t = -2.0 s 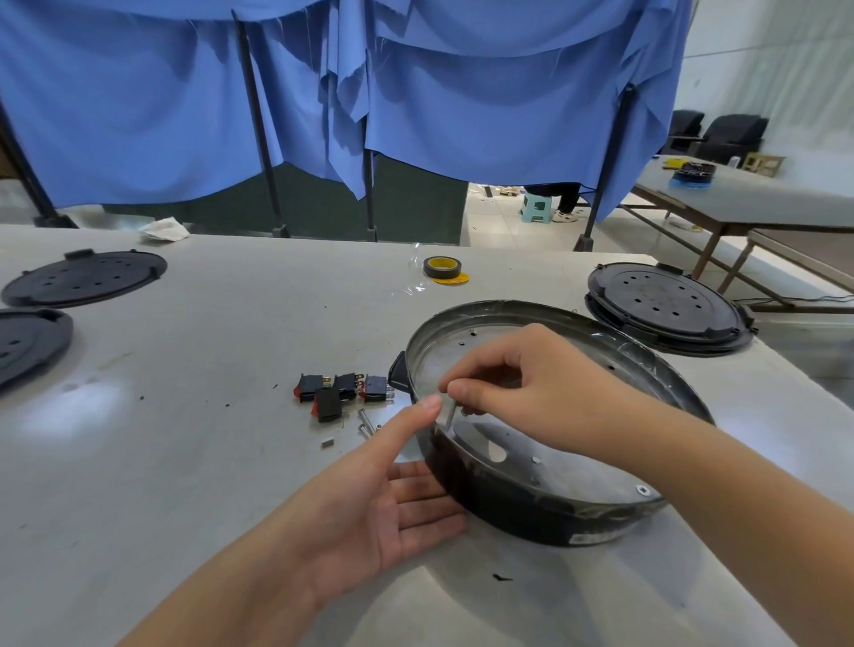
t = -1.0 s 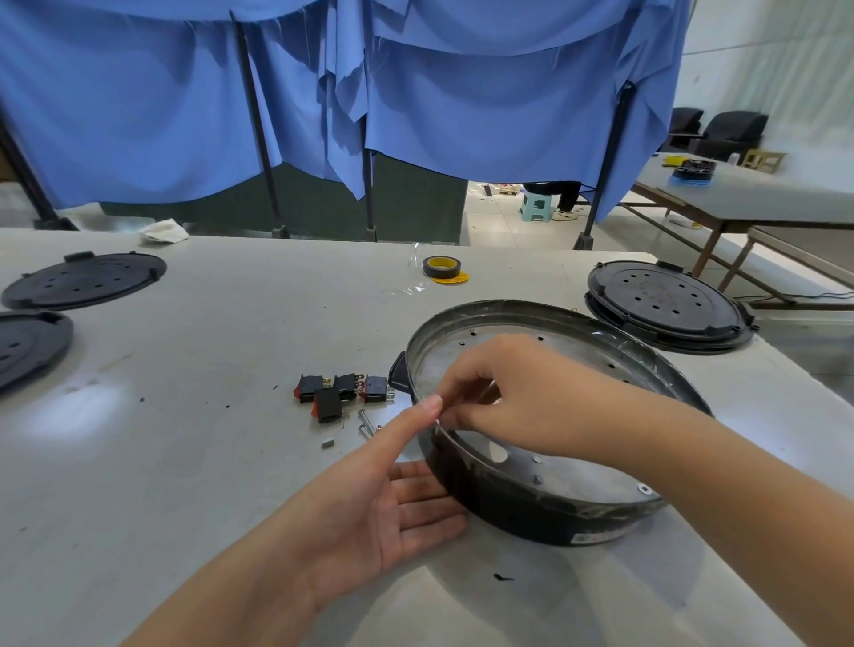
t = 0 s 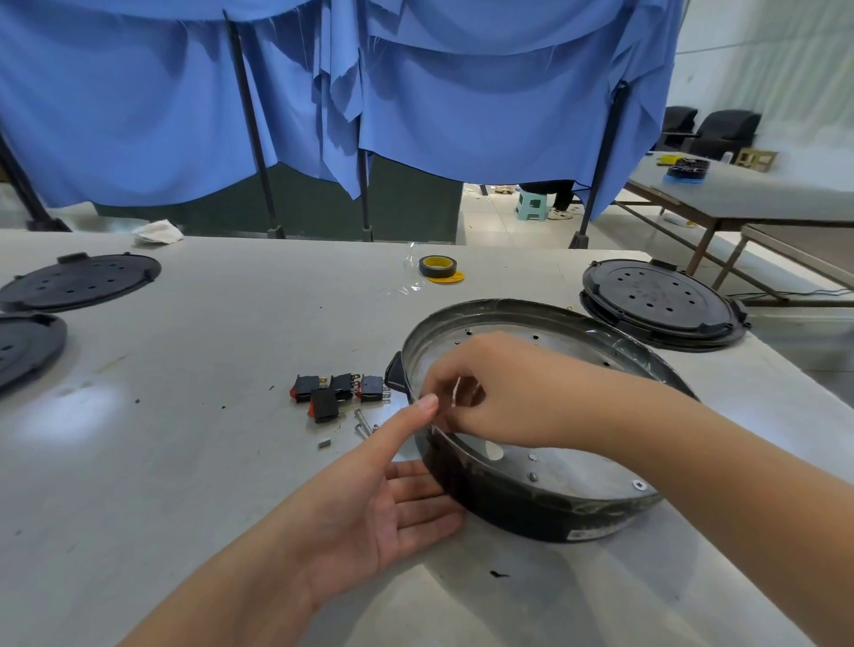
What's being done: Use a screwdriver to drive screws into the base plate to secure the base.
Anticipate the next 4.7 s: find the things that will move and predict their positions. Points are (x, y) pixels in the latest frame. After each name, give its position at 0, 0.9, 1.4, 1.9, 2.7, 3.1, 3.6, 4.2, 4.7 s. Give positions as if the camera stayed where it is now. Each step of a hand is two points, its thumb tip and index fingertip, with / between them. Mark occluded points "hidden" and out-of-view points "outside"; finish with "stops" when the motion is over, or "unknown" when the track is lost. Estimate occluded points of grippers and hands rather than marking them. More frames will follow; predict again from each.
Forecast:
green and yellow screwdriver: hidden hidden hidden hidden hidden hidden hidden (726, 464) (711, 449)
right hand: (428, 411)/(420, 422) (429, 402)/(438, 415) (438, 409)/(429, 428) (437, 413)/(430, 431) (436, 410)/(434, 427) (439, 407)/(443, 421) (431, 407)/(448, 419) (643, 305)/(643, 319) (662, 395)/(667, 407)

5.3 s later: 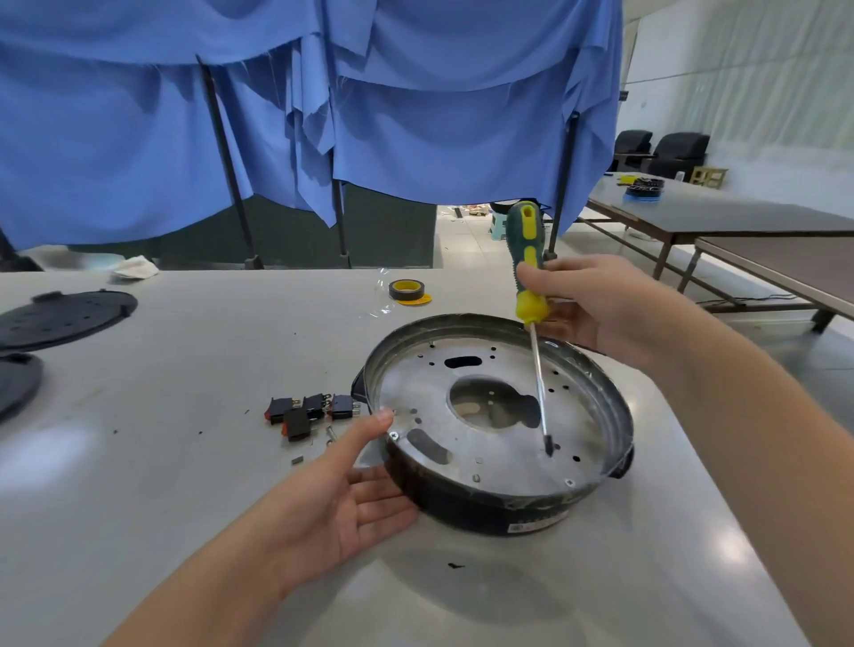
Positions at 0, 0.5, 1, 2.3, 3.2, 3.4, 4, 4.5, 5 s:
green and yellow screwdriver: (532, 313) (415, 289) (405, 306) (397, 307) (405, 311) (397, 303) (396, 303) (414, 312) (406, 308)
right hand: (508, 270)/(511, 281) (435, 262)/(415, 244) (422, 276)/(403, 257) (406, 301)/(390, 278) (406, 313)/(384, 290) (363, 318)/(387, 309) (375, 313)/(390, 293) (421, 323)/(399, 294) (377, 309)/(391, 283)

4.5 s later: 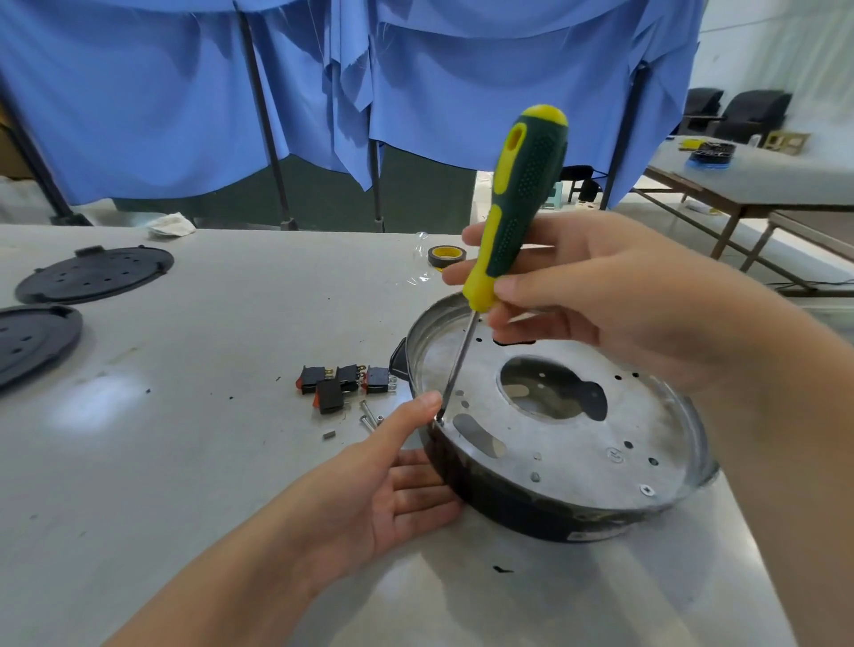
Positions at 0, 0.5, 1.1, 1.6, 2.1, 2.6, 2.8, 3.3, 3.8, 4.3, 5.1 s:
green and yellow screwdriver: (488, 276) (483, 270) (472, 273) (497, 273) (508, 278) (472, 275) (469, 280) (468, 279) (462, 277) (462, 279) (448, 286)
right hand: (483, 292)/(456, 255) (431, 273)/(448, 242) (448, 280)/(442, 261) (409, 276)/(498, 286) (504, 192)/(532, 99) (477, 149)/(431, 138) (415, 138)/(538, 143) (397, 171)/(485, 176) (418, 156)/(426, 160) (398, 169)/(440, 135) (405, 173)/(409, 175)

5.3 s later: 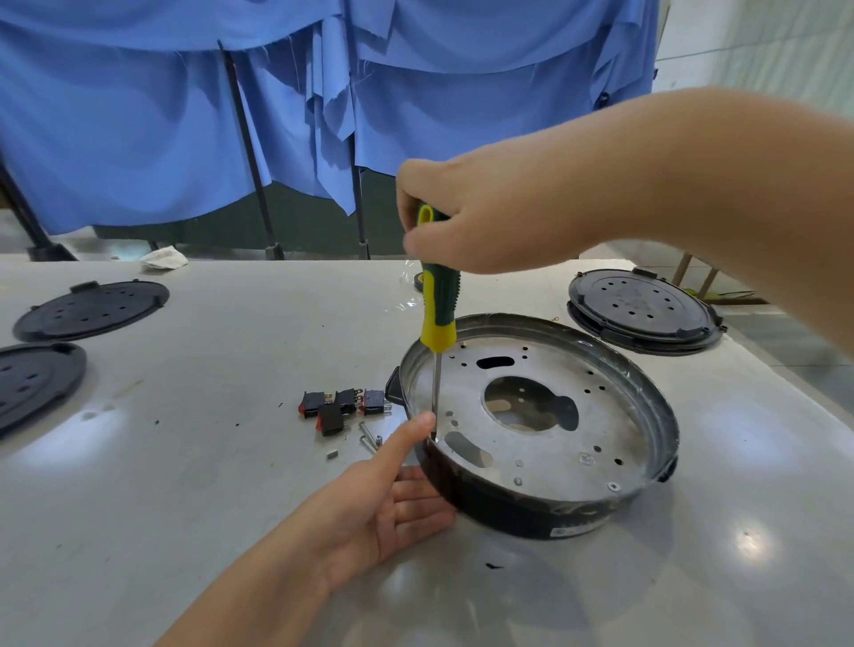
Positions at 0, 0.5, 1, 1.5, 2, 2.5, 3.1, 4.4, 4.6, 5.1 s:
green and yellow screwdriver: (439, 323) (427, 321) (430, 319) (446, 320) (448, 321) (436, 324) (449, 322) (473, 323) (510, 297) (734, 313)
left hand: (436, 424)/(452, 478) (435, 424)/(452, 478) (433, 420)/(451, 476) (438, 426)/(456, 476) (438, 432)/(454, 476) (438, 426)/(453, 472) (440, 428)/(452, 476) (446, 432)/(458, 474) (445, 427)/(453, 467) (443, 432)/(434, 453)
right hand: (402, 238)/(422, 238) (392, 226)/(391, 231) (407, 242)/(374, 225) (385, 230)/(443, 237) (390, 210)/(483, 223) (401, 206)/(378, 239) (457, 184)/(473, 215) (432, 256)/(472, 257) (496, 202)/(514, 209) (655, 196)/(681, 197)

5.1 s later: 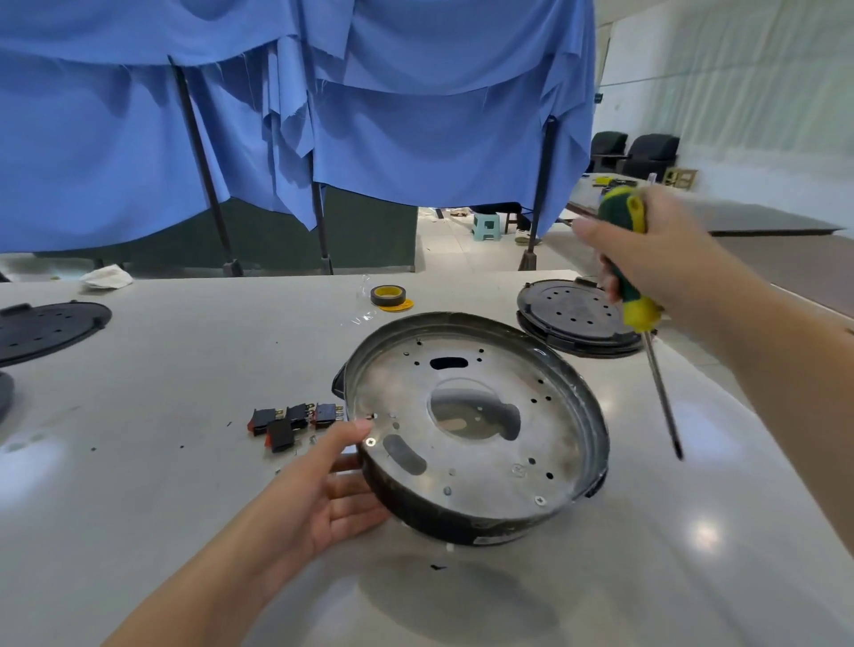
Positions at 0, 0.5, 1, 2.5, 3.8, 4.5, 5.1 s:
round black base with metal plate: (474, 426) (474, 430) (521, 468) (458, 432) (465, 433) stops
green and yellow screwdriver: (642, 316) (645, 431) (646, 392) (637, 436) (551, 411) (591, 349) (632, 447)
silver screw: (370, 442) (378, 446) (477, 554) hidden hidden hidden hidden
left hand: (386, 438)/(384, 462) (383, 426)/(387, 486) (363, 426)/(364, 551) (354, 420)/(342, 416) (279, 439)/(297, 430) (336, 447)/(344, 452) (341, 458)/(362, 451)
right hand: (570, 214)/(595, 214) (553, 398)/(586, 391) (555, 379)/(577, 371) (552, 399)/(548, 389) (513, 420)/(512, 409) (575, 337)/(582, 337) (575, 378)/(585, 372)

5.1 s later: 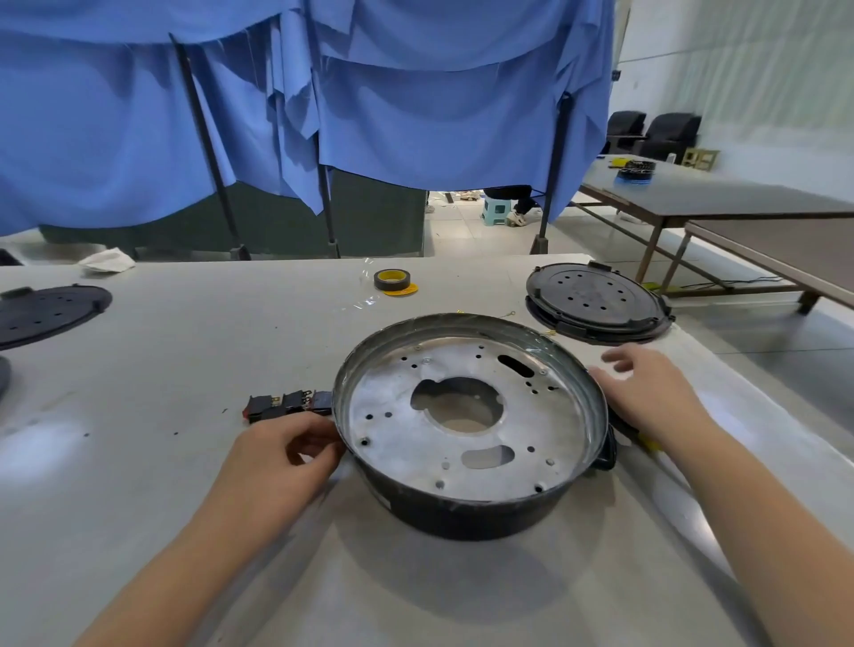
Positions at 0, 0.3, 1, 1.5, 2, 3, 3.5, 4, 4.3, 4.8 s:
round black base with metal plate: (470, 424) (470, 424) (474, 356) (515, 303) (501, 328) (483, 347) (470, 377) (466, 394) (463, 393) (337, 304)
green and yellow screwdriver: (646, 440) (626, 460) stops
small metal nut: hidden hidden (356, 411) (391, 271) (392, 264) hidden hidden hidden hidden hidden
left hand: (336, 448)/(357, 442) (335, 451)/(355, 441) (355, 410)/(357, 400) (383, 283)/(392, 269) (382, 278)/(391, 260) (352, 323)/(351, 322) (319, 377)/(354, 389) (349, 389)/(381, 421) (332, 383)/(369, 423) (205, 337)/(270, 356)
right hand: (585, 366)/(597, 361) (418, 458)/(429, 430) (426, 336)/(442, 330) (508, 210)/(506, 211) (542, 222)/(509, 230) (488, 284)/(484, 283) (391, 421)/(427, 422) (376, 467)/(392, 470) (351, 546)/(359, 578) (299, 449)/(314, 422)

